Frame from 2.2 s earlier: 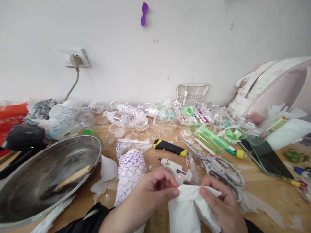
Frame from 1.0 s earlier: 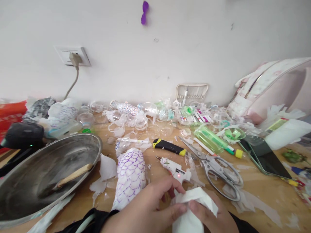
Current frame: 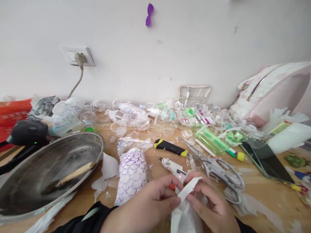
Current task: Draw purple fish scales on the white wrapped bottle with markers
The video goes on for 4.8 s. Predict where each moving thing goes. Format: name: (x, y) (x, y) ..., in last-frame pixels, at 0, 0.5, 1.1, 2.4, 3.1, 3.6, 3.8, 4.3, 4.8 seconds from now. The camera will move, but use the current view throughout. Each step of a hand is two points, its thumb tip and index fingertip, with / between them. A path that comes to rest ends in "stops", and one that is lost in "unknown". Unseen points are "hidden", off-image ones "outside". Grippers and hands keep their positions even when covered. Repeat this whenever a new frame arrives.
white tissue sheet: (185, 208) (185, 213) (184, 214) (183, 211) (185, 212) (190, 213) (190, 213) (184, 216) (181, 214)
left hand: (186, 199)/(184, 196) (177, 203)/(187, 194) (185, 198)/(189, 203) (187, 206)/(194, 198) (187, 207)/(189, 212) (184, 210)/(188, 217) (184, 210)/(187, 217) (186, 198)/(193, 197) (181, 182)/(176, 190)
right hand: (188, 196)/(187, 201) (190, 191)/(193, 206) (194, 189)/(198, 210) (191, 190)/(192, 201) (189, 191)/(193, 202) (190, 194)/(185, 181) (189, 195)/(184, 190) (191, 189)/(190, 190) (193, 190)/(193, 194)

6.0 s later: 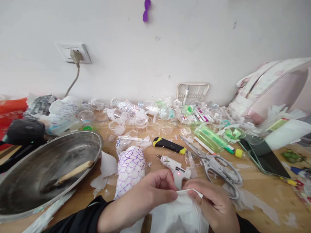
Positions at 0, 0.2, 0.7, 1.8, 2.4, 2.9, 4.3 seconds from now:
white tissue sheet: (179, 214) (180, 213) (179, 215) (180, 216) (184, 208) (182, 216) (169, 186)
gray-handled scissors: (213, 164) (213, 164) (213, 164) (213, 164) (213, 164) (213, 164) (226, 156)
left hand: (181, 197)/(174, 194) (180, 204)/(175, 190) (182, 210)/(177, 199) (185, 200)/(181, 204) (180, 186)/(175, 188) (184, 204)/(178, 203) (169, 180)/(163, 168)
right hand: (189, 190)/(182, 196) (188, 191)/(180, 190) (185, 198)/(181, 199) (187, 193)/(190, 210) (193, 186)/(199, 205) (186, 216)/(187, 212) (212, 161)/(210, 164)

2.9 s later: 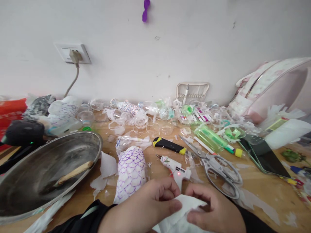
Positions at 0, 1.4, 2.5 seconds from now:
white tissue sheet: (182, 216) (169, 186) (155, 156)
gray-handled scissors: (213, 165) (226, 155) (237, 165)
left hand: (184, 205)/(178, 203) (169, 180)/(163, 168) (148, 148)/(157, 144)
right hand: (186, 216)/(187, 212) (212, 161)/(211, 164) outside/(205, 164)

